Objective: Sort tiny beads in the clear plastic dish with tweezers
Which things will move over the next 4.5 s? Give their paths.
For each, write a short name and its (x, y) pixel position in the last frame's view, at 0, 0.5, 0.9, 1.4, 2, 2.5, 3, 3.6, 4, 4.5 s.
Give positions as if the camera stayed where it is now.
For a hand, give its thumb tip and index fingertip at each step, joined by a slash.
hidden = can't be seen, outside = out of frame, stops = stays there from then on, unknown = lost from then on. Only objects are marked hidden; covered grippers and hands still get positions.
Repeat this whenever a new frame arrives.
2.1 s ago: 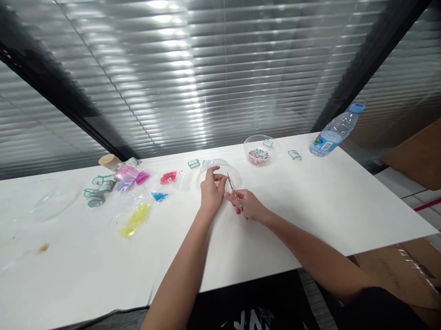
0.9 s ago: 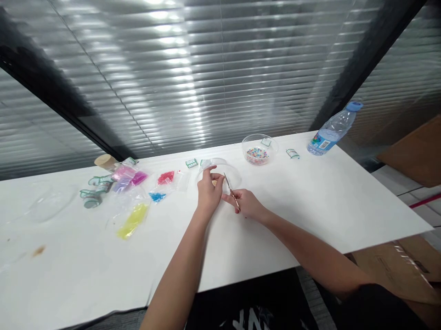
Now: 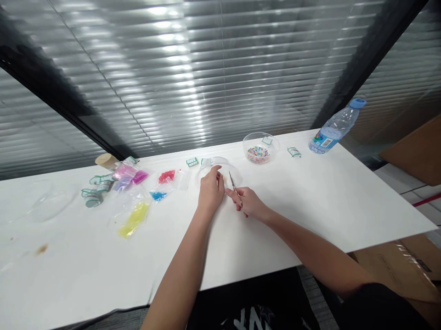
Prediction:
left hand: (220, 176)/(223, 168) (225, 181)/(227, 181) (229, 187)/(228, 186) (227, 185)/(227, 182) (223, 175)/(223, 168) (223, 175)/(220, 167) (222, 176)/(219, 166) (221, 176)/(219, 167) (220, 175)/(221, 167) (220, 177)/(223, 172)

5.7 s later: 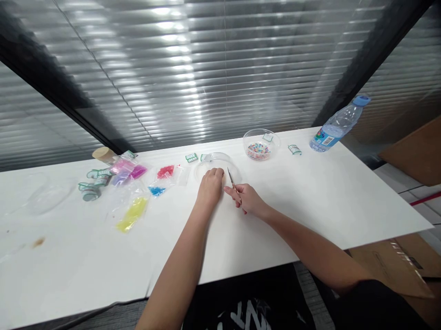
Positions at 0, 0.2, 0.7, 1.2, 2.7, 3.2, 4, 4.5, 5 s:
left hand: (220, 178)/(224, 178) (221, 173)/(224, 172) (221, 172)/(220, 162) (221, 173)/(220, 161) (220, 179)/(223, 180) (219, 178)/(224, 179) (220, 171)/(222, 165) stops

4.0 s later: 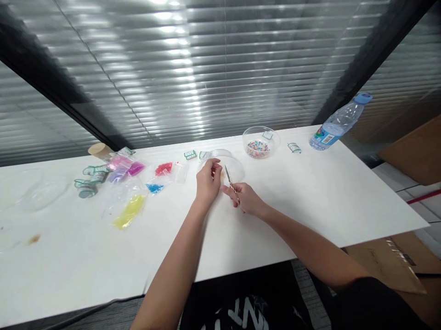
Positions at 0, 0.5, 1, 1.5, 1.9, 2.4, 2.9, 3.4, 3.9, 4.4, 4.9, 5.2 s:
left hand: (219, 168)/(221, 163) (222, 170)/(220, 162) (222, 170)/(220, 163) (221, 170)/(220, 163) (219, 171)/(224, 165) (225, 179)/(226, 179) (224, 179)/(225, 176) (219, 168)/(223, 168) (220, 170)/(222, 167) (222, 171)/(221, 165) stops

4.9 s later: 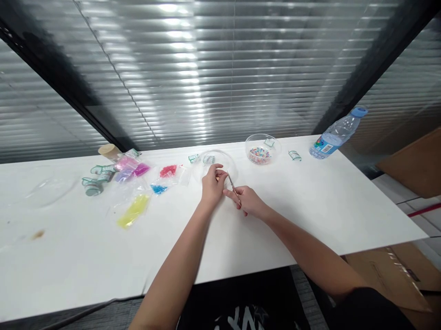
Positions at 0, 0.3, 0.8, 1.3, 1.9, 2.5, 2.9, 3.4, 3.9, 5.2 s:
left hand: (225, 175)/(223, 168) (225, 175)/(223, 168) (223, 175)/(224, 168) (218, 177)/(224, 173) (216, 182)/(220, 187) (220, 182)/(224, 184) (222, 181)/(225, 181) (220, 176)/(224, 177) (225, 174)/(226, 174) (229, 176)/(224, 170)

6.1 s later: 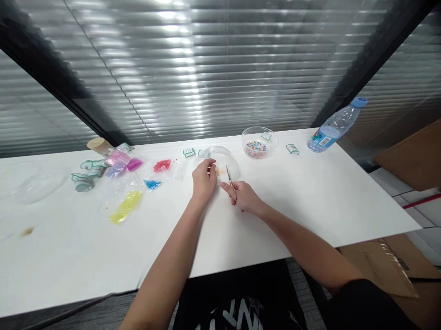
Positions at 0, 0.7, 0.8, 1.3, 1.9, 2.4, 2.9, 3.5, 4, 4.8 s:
left hand: (212, 167)/(217, 162) (213, 178)/(220, 176) (214, 179)/(220, 177) (214, 178)/(218, 176) (218, 168)/(221, 167) (222, 169)/(219, 162) (222, 167)/(218, 160) (218, 167)/(217, 159) (212, 175)/(222, 170) (218, 176)/(221, 175)

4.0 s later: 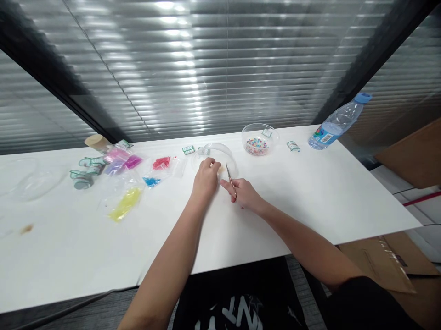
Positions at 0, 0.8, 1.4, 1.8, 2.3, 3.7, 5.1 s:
left hand: (212, 173)/(221, 168) (218, 173)/(221, 172) (219, 173)/(220, 171) (219, 172)/(219, 171) (215, 163)/(219, 164) (221, 167)/(222, 158) (218, 165)/(219, 156)

